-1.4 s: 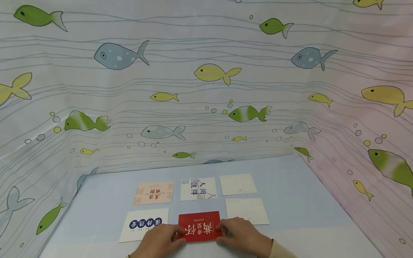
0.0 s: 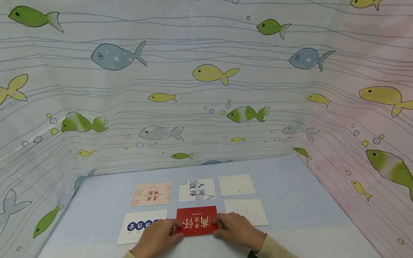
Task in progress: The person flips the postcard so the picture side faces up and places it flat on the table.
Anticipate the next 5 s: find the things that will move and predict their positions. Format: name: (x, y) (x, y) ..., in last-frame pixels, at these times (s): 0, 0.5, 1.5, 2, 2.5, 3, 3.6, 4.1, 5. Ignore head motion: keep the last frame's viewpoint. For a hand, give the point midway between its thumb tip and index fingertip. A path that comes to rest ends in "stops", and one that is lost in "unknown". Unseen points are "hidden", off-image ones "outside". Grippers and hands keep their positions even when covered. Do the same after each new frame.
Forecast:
left hand: (179, 233) (179, 233) (180, 231) (181, 212) (192, 187) (214, 181) (219, 185) (220, 184) (219, 181)
right hand: (209, 232) (209, 232) (209, 231) (218, 215) (240, 197) (249, 187) (249, 180) (246, 181) (245, 181)

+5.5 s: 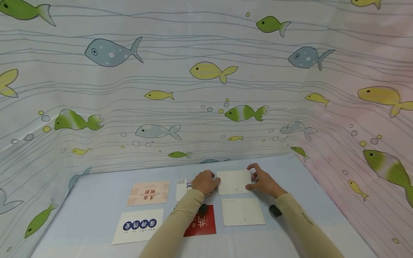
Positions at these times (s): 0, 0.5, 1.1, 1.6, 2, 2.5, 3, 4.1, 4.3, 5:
left hand: (213, 178) (215, 176) (215, 176) (218, 174) (221, 174) (222, 180) (225, 190) stops
right hand: (243, 179) (245, 178) (246, 175) (247, 172) (248, 170) (249, 177) (253, 186) (250, 191) stops

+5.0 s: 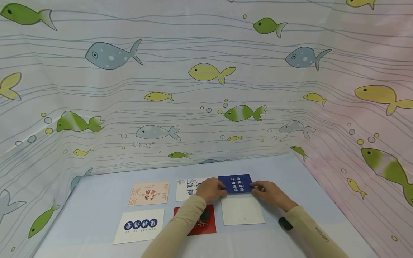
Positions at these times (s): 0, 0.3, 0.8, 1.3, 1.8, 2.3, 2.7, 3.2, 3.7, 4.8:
red MONEY postcard with white back: (243, 211) (243, 211) (243, 211) (243, 211) (243, 211) (243, 210) (242, 211) (243, 211) (244, 211) (248, 198)
left hand: (222, 192) (222, 192) (222, 191) (217, 197) (219, 208) (220, 206) (219, 202) (221, 202) (222, 201) (230, 201)
right hand: (248, 190) (248, 191) (249, 192) (253, 196) (253, 206) (253, 206) (255, 207) (256, 205) (256, 202) (260, 196)

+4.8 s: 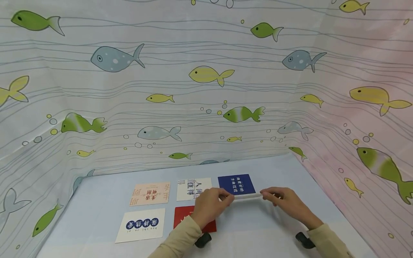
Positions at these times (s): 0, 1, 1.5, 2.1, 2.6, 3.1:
red MONEY postcard with white back: (247, 197) (248, 216) (247, 215) stops
left hand: (230, 199) (233, 227) stops
right hand: (259, 195) (263, 221) stops

